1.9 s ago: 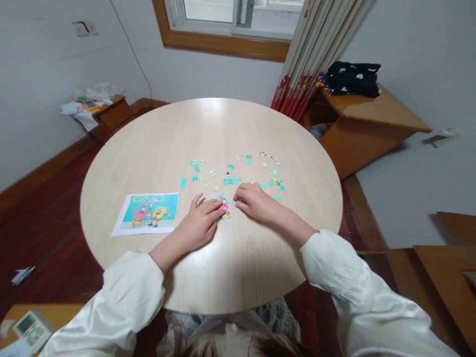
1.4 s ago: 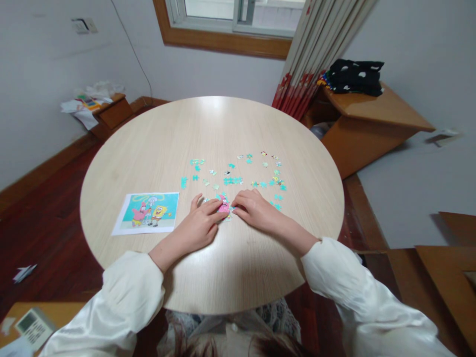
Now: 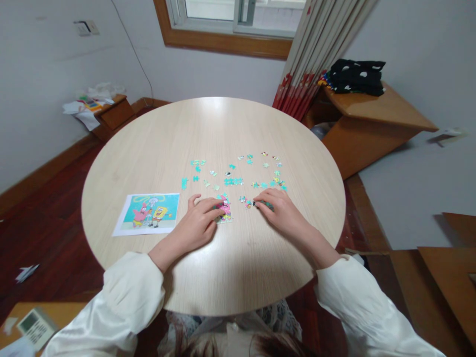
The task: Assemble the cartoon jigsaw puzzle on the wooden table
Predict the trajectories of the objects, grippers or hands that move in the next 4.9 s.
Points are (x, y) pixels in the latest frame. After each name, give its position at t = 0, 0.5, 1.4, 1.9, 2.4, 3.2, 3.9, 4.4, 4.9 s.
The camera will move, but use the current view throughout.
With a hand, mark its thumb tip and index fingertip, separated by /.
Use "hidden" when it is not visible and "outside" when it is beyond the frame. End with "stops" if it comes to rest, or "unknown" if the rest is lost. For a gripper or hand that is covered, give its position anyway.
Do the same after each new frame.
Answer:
left hand: (211, 219)/(227, 215) (214, 223)/(229, 214) (213, 222)/(228, 213) (193, 192)/(196, 186) (187, 191)/(190, 189) (193, 193)/(195, 191) (192, 197)/(196, 194) stops
right hand: (256, 202)/(252, 205) (261, 205)/(257, 209) (259, 208)/(255, 211) (260, 207)/(256, 211) (272, 203)/(266, 205) (285, 202)/(274, 203) (287, 217)/(270, 212) (286, 215)/(271, 207) (286, 215)/(269, 207)

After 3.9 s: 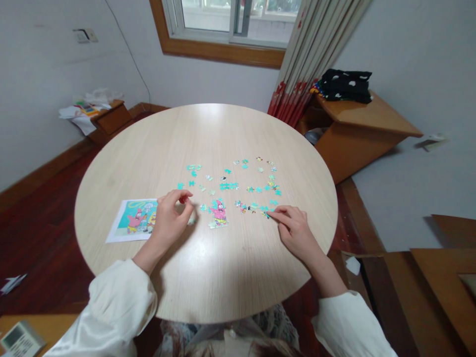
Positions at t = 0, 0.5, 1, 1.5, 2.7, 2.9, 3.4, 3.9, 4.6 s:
turquoise and pink puzzle piece: (238, 203) (238, 203) (238, 203) (238, 203) (238, 203) (237, 204) (236, 202) (233, 204) (229, 214)
left hand: (188, 202)/(192, 199) (189, 202)/(193, 199) (189, 203)/(193, 199) (190, 204)/(194, 200) (187, 204)/(191, 202) (187, 204)/(191, 202) (190, 204)/(194, 204) (206, 225)/(225, 220) (205, 230)/(227, 222)
right hand: (281, 221)/(265, 216) (281, 219)/(266, 211) (281, 219)/(265, 211) (281, 220)/(264, 210) (247, 203)/(238, 206) (237, 204)/(235, 207) (235, 196)/(240, 203) (234, 204)/(233, 205) (230, 218)/(229, 216)

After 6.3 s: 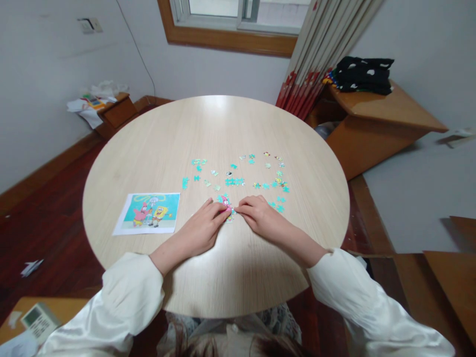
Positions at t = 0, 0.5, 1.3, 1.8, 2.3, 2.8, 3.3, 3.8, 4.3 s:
right hand: (240, 212)/(232, 213) (239, 214)/(232, 214) (254, 204)/(241, 202) (267, 206)/(256, 204) (256, 202)/(249, 205) (249, 206)/(245, 207) (247, 206)/(241, 211) (246, 206)/(240, 210) (243, 210)/(242, 206)

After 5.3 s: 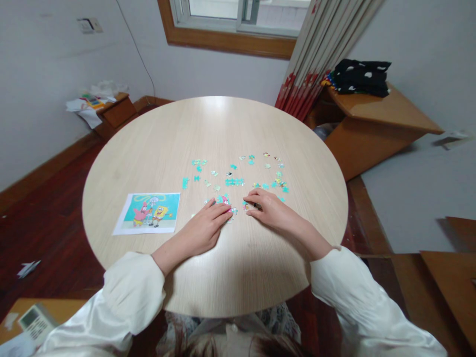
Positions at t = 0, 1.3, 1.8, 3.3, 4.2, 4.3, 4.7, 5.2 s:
turquoise multicolored puzzle piece: (245, 204) (244, 204) (242, 204) (232, 202) stops
right hand: (246, 211)/(241, 206) (245, 208)/(243, 206) (242, 203)/(240, 204) (237, 202)/(232, 203) (235, 203)/(231, 204) (237, 201)/(230, 201) (240, 209)/(227, 210) (241, 210)/(227, 209)

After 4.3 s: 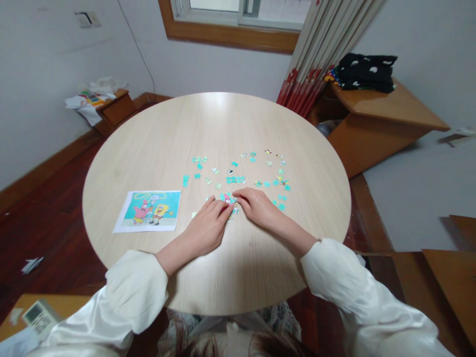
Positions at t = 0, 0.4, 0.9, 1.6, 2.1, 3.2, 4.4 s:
left hand: (224, 220)/(235, 209) (224, 219)/(235, 208) (221, 219)/(236, 208) (220, 221)/(237, 211) (215, 215)/(228, 212) (217, 219)/(231, 213) (212, 211)/(222, 211)
right hand: (238, 199)/(231, 199) (241, 207)/(228, 208) (242, 208)/(228, 207) (284, 198)/(269, 191) (270, 203)/(262, 203) (264, 199)/(258, 201) (268, 194)/(264, 198)

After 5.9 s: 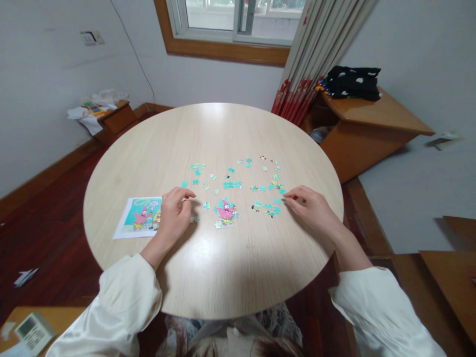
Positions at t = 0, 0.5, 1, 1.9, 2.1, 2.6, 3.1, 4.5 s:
pale green puzzle piece: (193, 219) (193, 219) (193, 219) (193, 219) (193, 219) (193, 219) (195, 219) (203, 206)
left hand: (185, 201)/(194, 200) (184, 201)/(193, 200) (185, 201)/(193, 200) (184, 201)/(192, 200) (182, 202)/(190, 201) (191, 219)/(194, 217) (194, 220)/(196, 219) (205, 206)/(204, 206)
right hand: (285, 198)/(282, 200) (287, 197)/(284, 198) (291, 199)/(285, 194) (273, 212)/(269, 203) (273, 209)/(268, 203) (266, 206)/(260, 202) (207, 209)/(205, 205) (208, 207)/(208, 202)

